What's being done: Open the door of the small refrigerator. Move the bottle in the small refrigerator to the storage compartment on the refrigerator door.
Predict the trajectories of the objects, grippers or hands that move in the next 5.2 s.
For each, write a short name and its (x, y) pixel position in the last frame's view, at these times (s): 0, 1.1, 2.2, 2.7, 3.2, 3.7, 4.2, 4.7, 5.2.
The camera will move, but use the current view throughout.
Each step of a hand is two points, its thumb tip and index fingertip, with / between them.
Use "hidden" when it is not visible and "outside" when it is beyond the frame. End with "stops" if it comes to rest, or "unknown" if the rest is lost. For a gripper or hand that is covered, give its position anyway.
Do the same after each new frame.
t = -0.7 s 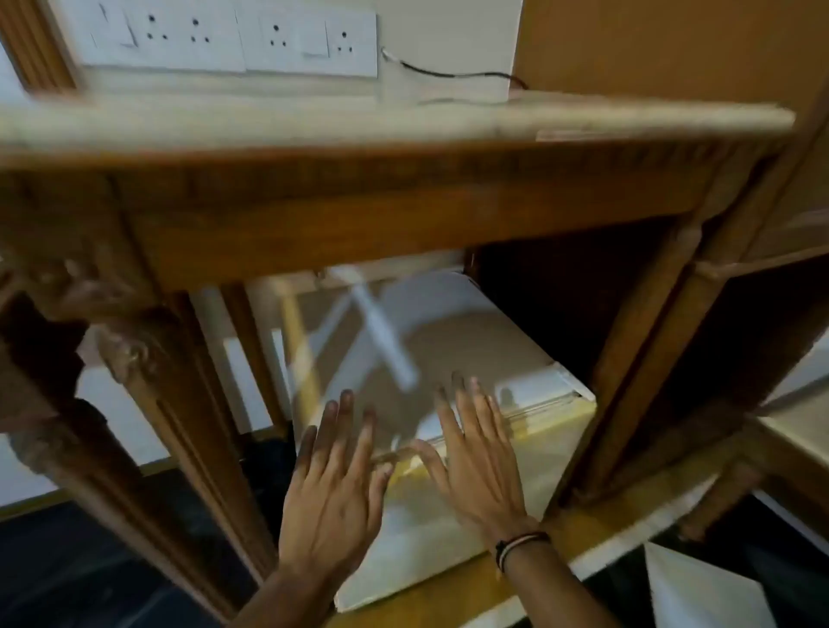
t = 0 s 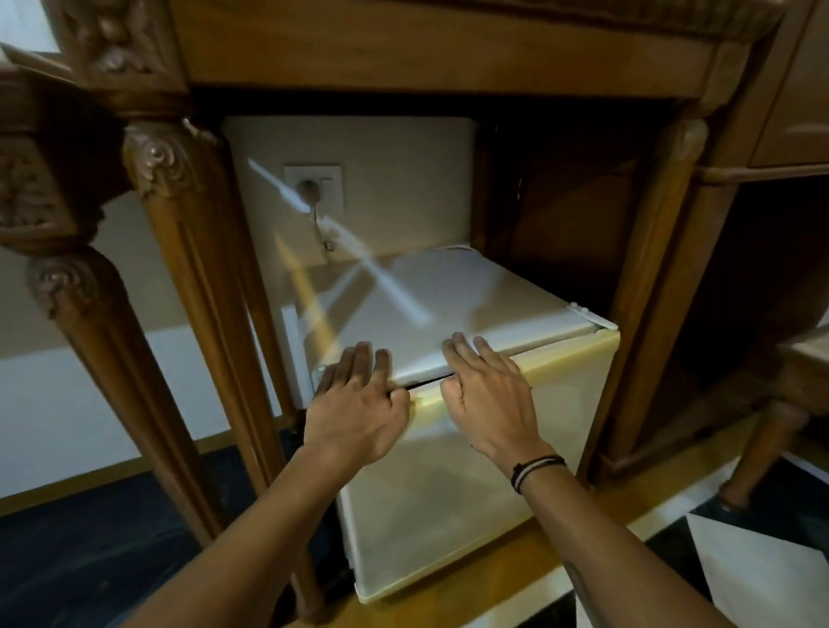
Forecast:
small refrigerator door: (473, 466) (743, 602) (754, 555) stops
clear bottle with pink cap: hidden outside (635, 589) (584, 497) (575, 484) stops
clear bottle with pink cap: hidden (426, 397) (426, 397) (426, 397) (426, 397) (428, 393) (445, 410) (598, 515) (610, 533)
left hand: (402, 375)/(384, 343) (392, 376)/(365, 346) (396, 378)/(366, 343) (397, 370)/(376, 329) (395, 368)/(366, 326) (391, 367)/(366, 325) (389, 367)/(364, 325) (390, 368)/(362, 330) (394, 370)/(364, 334)
right hand: (458, 383)/(452, 357) (713, 486)/(676, 413) (657, 587)/(657, 592) (588, 441)/(595, 428) (544, 409)/(554, 399) (419, 399)/(432, 415) (479, 424)/(485, 420) (602, 440)/(604, 432) (604, 461)/(602, 446)

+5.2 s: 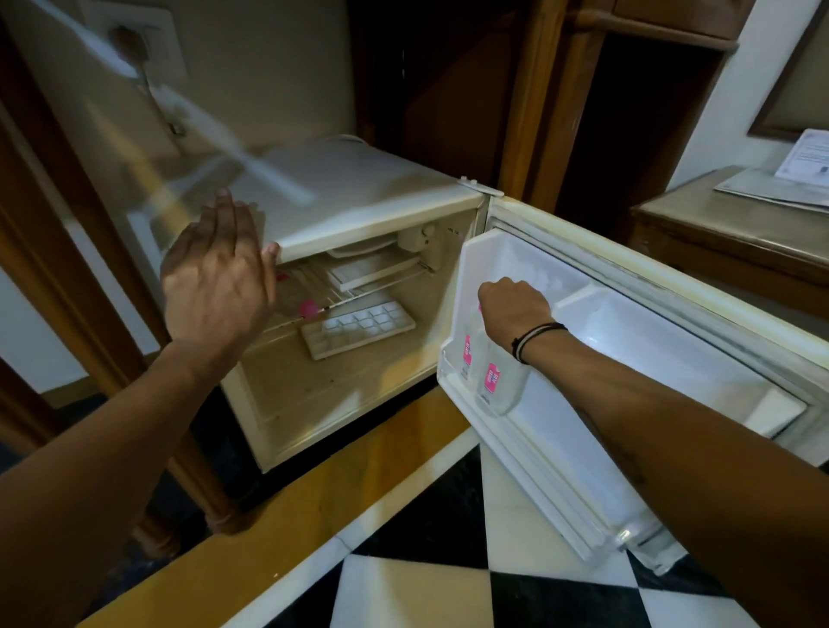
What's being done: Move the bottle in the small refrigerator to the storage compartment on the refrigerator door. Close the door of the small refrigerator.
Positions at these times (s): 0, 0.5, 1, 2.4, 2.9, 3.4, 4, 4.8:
small refrigerator door: (628, 382) (628, 382) (628, 382) (628, 382) (628, 382) (628, 382) (616, 374) (394, 381)
clear bottle with pink cap: (298, 293) (298, 293) (307, 290) (536, 407) (526, 401) (530, 399) (535, 397) hidden
left hand: (268, 238)/(225, 201) (264, 237)/(220, 195) (265, 237)/(221, 193) (268, 240)/(232, 226) (272, 235)/(234, 221) (269, 238)/(232, 224) (274, 240)/(236, 228) (259, 223)/(244, 242)
right hand: (494, 314)/(493, 303) (369, 314)/(380, 293) (317, 311)/(317, 308) (497, 336)/(482, 318) (515, 344)/(505, 323) (522, 338)/(510, 313) (581, 273)/(582, 244) (405, 248)/(402, 221)

